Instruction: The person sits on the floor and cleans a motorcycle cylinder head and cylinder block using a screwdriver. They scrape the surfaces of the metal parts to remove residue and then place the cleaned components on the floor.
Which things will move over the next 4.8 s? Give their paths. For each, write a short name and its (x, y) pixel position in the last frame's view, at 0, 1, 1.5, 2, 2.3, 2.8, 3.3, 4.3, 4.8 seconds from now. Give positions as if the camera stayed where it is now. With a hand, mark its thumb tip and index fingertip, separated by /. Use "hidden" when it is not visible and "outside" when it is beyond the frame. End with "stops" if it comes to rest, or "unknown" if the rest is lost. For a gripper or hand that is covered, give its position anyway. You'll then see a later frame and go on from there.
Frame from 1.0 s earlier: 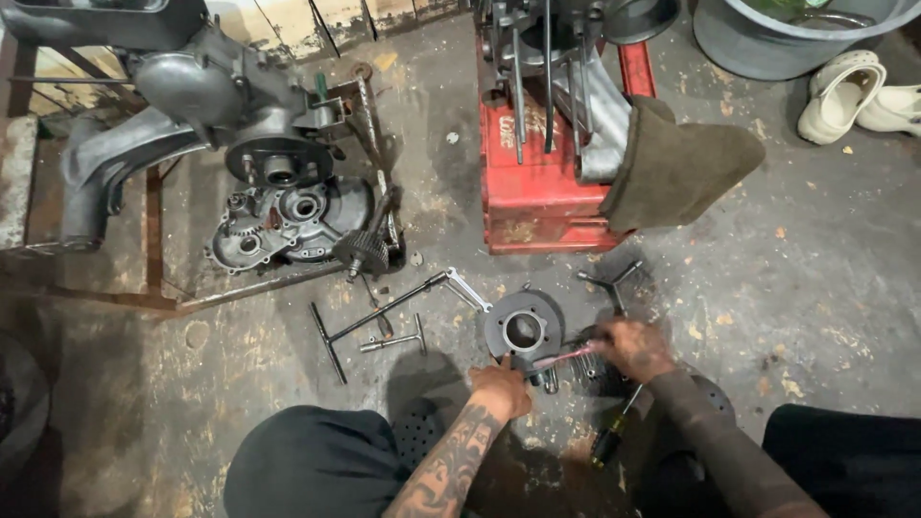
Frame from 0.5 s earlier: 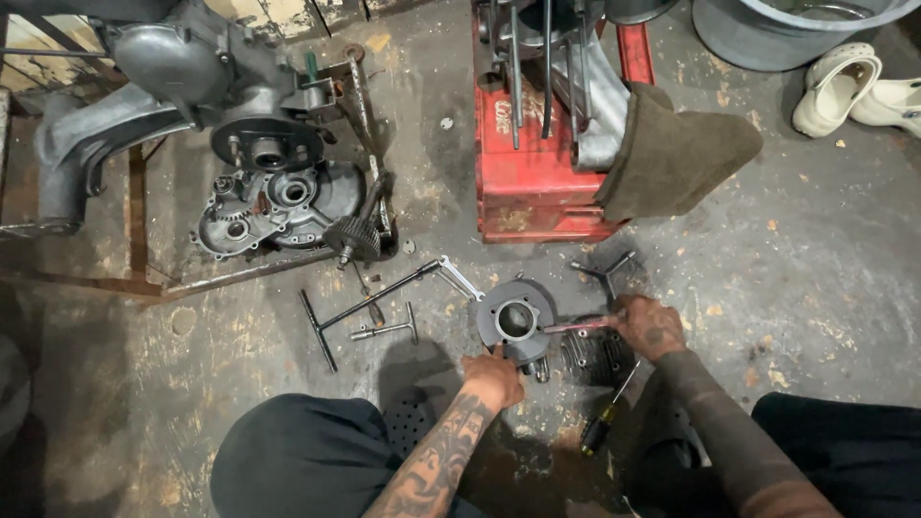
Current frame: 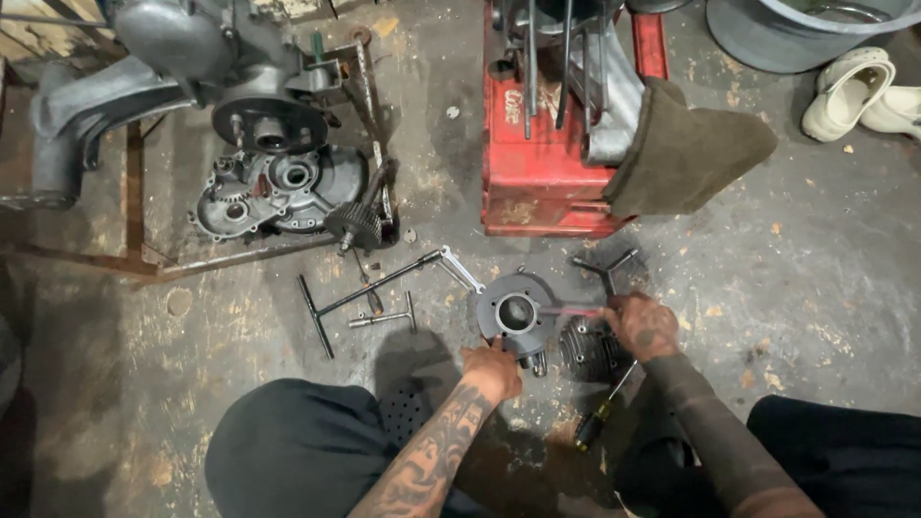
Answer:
red-handled cleaning brush: (576, 312) (538, 300) (519, 298) (541, 328) (551, 331) (577, 335) (594, 386) (601, 390) (603, 344)
left hand: (512, 377)/(507, 359) (512, 381)/(506, 359) (511, 377)/(502, 359) (502, 380)/(494, 359) (506, 367)/(499, 361) (502, 381)/(500, 367) (498, 407)/(491, 387) (374, 347)/(367, 283) (376, 323)/(373, 284)
right hand: (604, 312)/(608, 309) (563, 306)/(566, 304) (537, 304)/(546, 298) (568, 326)/(574, 320) (581, 327)/(593, 319) (609, 344)/(614, 347) (614, 385)/(626, 383) (626, 402)/(645, 411) (619, 369)/(620, 368)

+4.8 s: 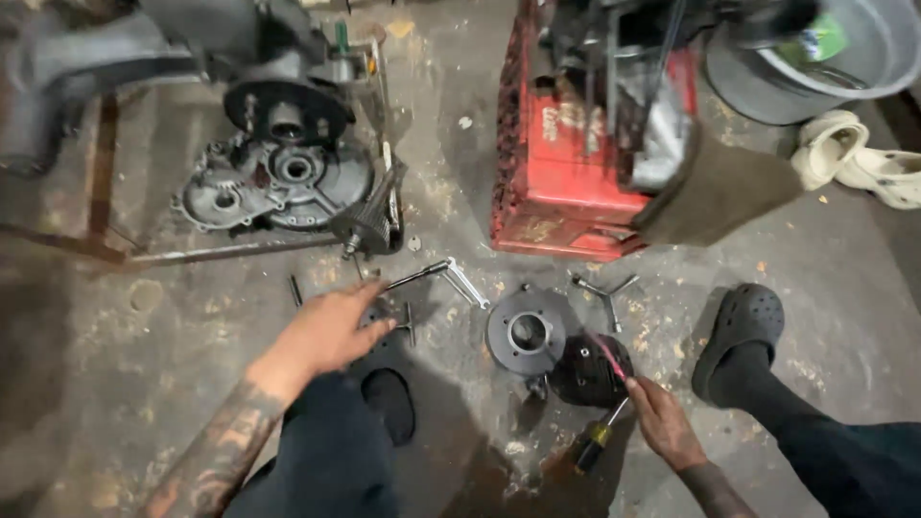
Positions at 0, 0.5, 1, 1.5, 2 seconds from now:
red-handled cleaning brush: (612, 361) (558, 325) (549, 311) (546, 365) (589, 371)
left hand: (386, 329)/(382, 285) (482, 337)/(474, 306) (483, 344)/(483, 316) (489, 344)/(482, 307) (495, 347)/(485, 319)
right hand: (629, 388)/(627, 386) (576, 353)/(569, 334) (570, 331)/(557, 314) (585, 377)/(570, 364) (614, 397)/(609, 380)

